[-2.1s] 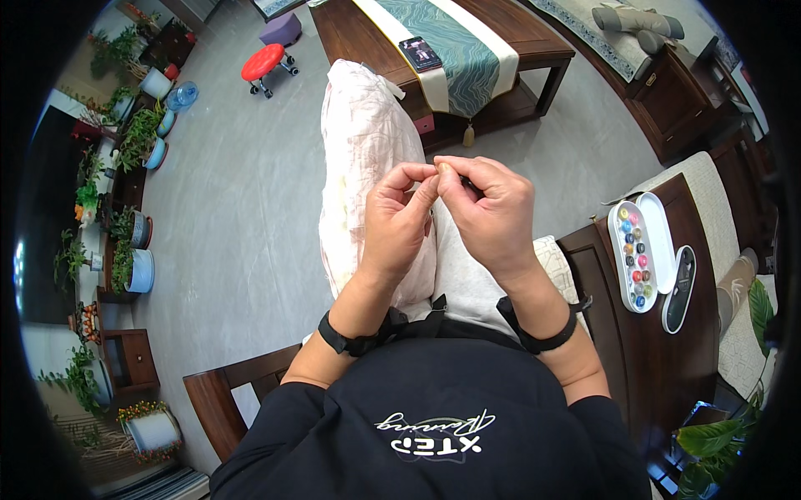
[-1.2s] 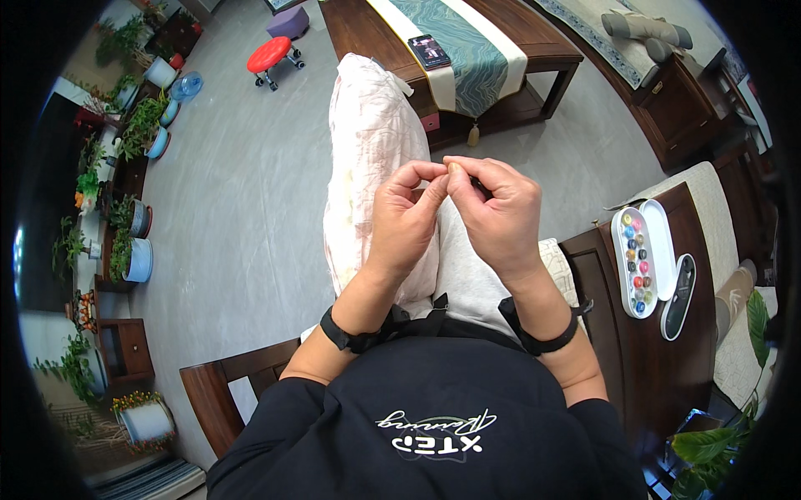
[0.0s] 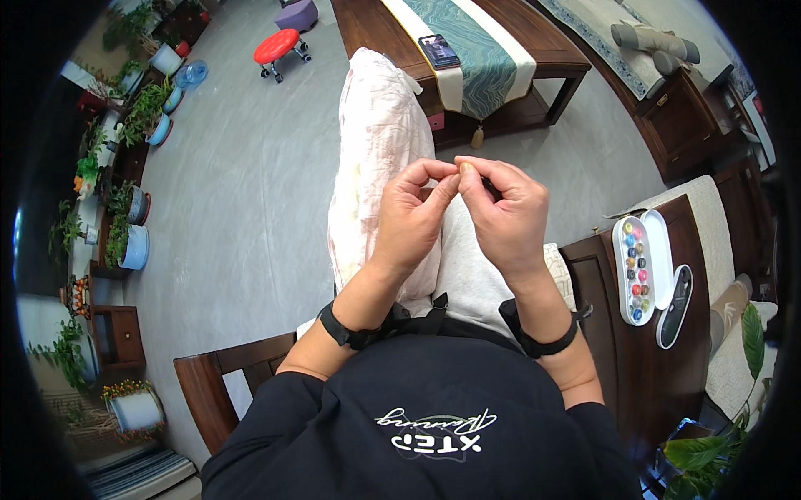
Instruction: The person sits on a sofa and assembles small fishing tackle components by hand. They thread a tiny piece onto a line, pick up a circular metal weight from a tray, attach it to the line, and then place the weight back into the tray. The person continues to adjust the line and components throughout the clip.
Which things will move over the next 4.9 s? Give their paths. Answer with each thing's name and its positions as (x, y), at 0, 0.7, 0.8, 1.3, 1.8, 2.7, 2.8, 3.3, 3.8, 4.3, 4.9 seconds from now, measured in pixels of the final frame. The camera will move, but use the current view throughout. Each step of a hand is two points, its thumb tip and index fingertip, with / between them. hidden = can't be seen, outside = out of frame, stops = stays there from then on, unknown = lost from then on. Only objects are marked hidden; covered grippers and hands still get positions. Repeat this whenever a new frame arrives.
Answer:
thin sewing needle: hidden hidden hidden hidden (376, 27) outside outside hidden hidden hidden hidden
left hand: (459, 178)/(461, 177) (458, 177)/(462, 177) (459, 173)/(462, 174) (429, 63)/(433, 66) (365, 32)/(375, 39) outside outside (529, 14)/(525, 19) (516, 22)/(516, 27) (521, 27)/(521, 33) (521, 36)/(519, 40)
right hand: (465, 169)/(462, 158) (467, 170)/(464, 160) (468, 165)/(464, 156) (441, 47)/(427, 48) (407, 24)/(396, 22) outside outside (544, 7)/(540, 10) (530, 13)/(529, 16) (536, 19)/(538, 24) (534, 21)/(536, 27)

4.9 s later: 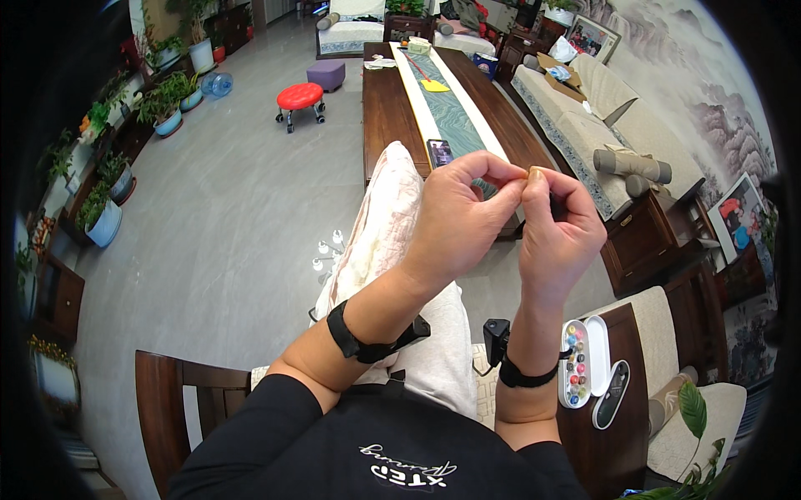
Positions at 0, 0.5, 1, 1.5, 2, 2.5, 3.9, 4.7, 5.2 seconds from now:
left hand: (524, 183)/(521, 184) (500, 203)/(502, 192) (482, 223)/(484, 221) (474, 228)/(474, 227) (472, 228)/(471, 227) (471, 227)/(471, 226) (477, 226)/(476, 225) (477, 230)/(479, 231) (456, 213)/(468, 215)
right hand: (535, 174)/(535, 177) (511, 195)/(510, 196) (489, 219)/(488, 221) (480, 222)/(478, 223) (478, 223)/(478, 224) (478, 222)/(478, 223) (487, 228)/(485, 227) (484, 227)/(485, 226) (491, 232)/(490, 233)

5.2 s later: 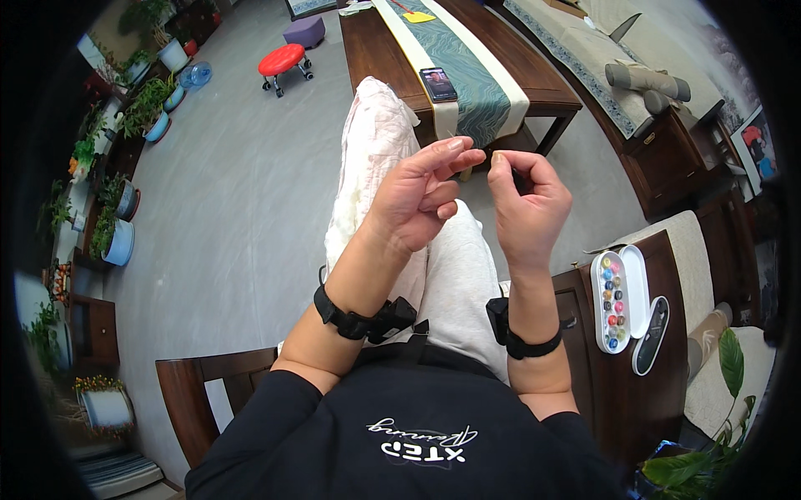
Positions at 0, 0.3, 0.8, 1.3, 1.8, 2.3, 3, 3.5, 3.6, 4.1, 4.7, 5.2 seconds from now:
left hand: (450, 140)/(465, 141) (454, 144)/(467, 146) (463, 156)/(473, 157) (463, 156)/(471, 161) (461, 178)/(469, 174) (467, 214)/(475, 210) (463, 215)/(467, 214) stops
right hand: (496, 158)/(496, 159) (495, 162)/(494, 163) (479, 152)/(480, 153) (476, 149)/(478, 150) (488, 169)/(490, 171) (478, 204)/(478, 206) (471, 209)/(475, 212) stops

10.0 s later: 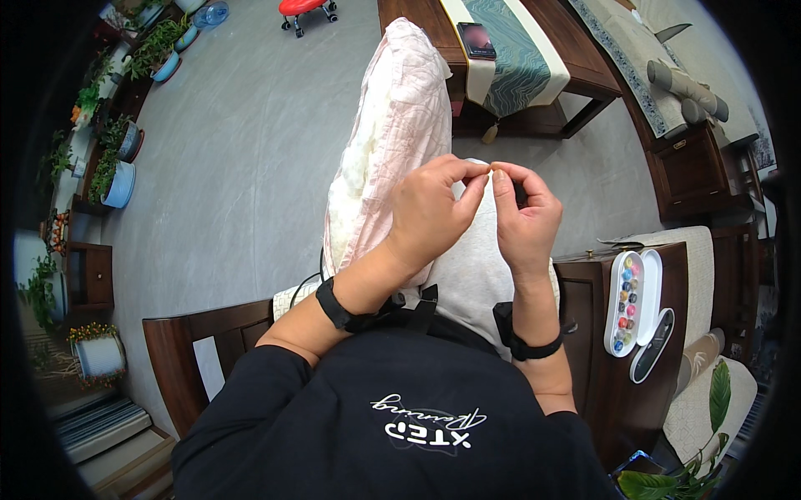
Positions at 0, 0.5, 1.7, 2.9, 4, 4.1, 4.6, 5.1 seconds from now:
thin sewing needle: hidden (493, 170) (495, 168) (522, 175) hidden hidden hidden hidden
left hand: (482, 179)/(482, 171) (485, 178)/(487, 175) (475, 163)/(485, 168) (511, 190)/(514, 183) (613, 274)/(608, 269) (615, 272)/(612, 266) (600, 323)/(607, 314) (606, 323)/(601, 314)
right hand: (498, 173)/(497, 167) (498, 175)/(505, 168) (505, 172)/(500, 173) (539, 180)/(535, 181) (640, 355)/(637, 351) (641, 354)/(638, 350) (638, 360)/(635, 357) (645, 384)/(641, 379)

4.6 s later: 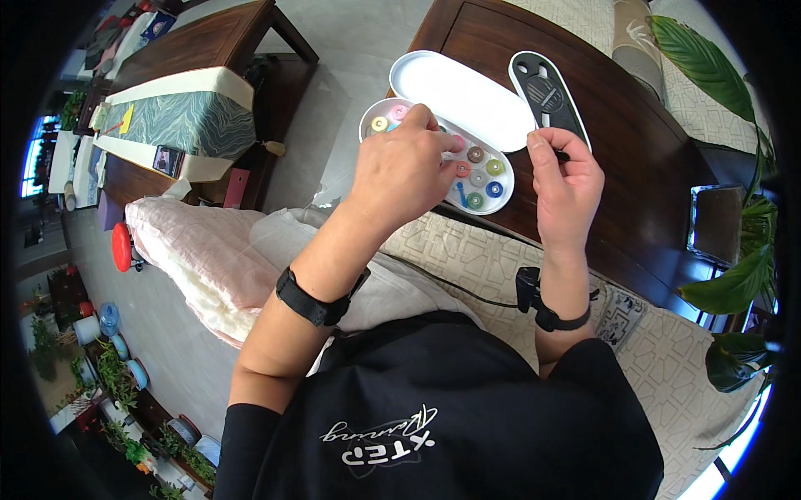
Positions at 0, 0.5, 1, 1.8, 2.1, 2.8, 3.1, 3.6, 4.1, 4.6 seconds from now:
oval white tray with black insert: (548, 102) (548, 102) (547, 113) (513, 113) (440, 173) (413, 178) (429, 185) (562, 113) (557, 127) (550, 145)
round dark needle case: (544, 94) (544, 94) (544, 94) (505, 96) (416, 143) (384, 151) (374, 150) (366, 176) (360, 206) (324, 231)
thin white thread: hidden (270, 239) (279, 230) (297, 211) (283, 226) (266, 232) (263, 246) hidden hidden hidden
left hand: (453, 164)/(453, 147) (462, 154)/(452, 153) (423, 121)/(417, 124) (470, 145)/(457, 93) (410, 171)/(379, 128) (392, 188)/(348, 145) (387, 184)/(341, 133) (383, 207)/(336, 155) (379, 232)/(328, 181) (333, 265)/(297, 221)
right hand: (533, 137)/(529, 136) (595, 133)/(588, 132) (572, 137)/(589, 121) (521, 172)/(578, 115) (450, 211)/(478, 129) (437, 221)/(446, 137) (434, 219)/(450, 135) (558, 145)/(607, 127) (549, 140)/(588, 126) (335, 217)/(334, 228)

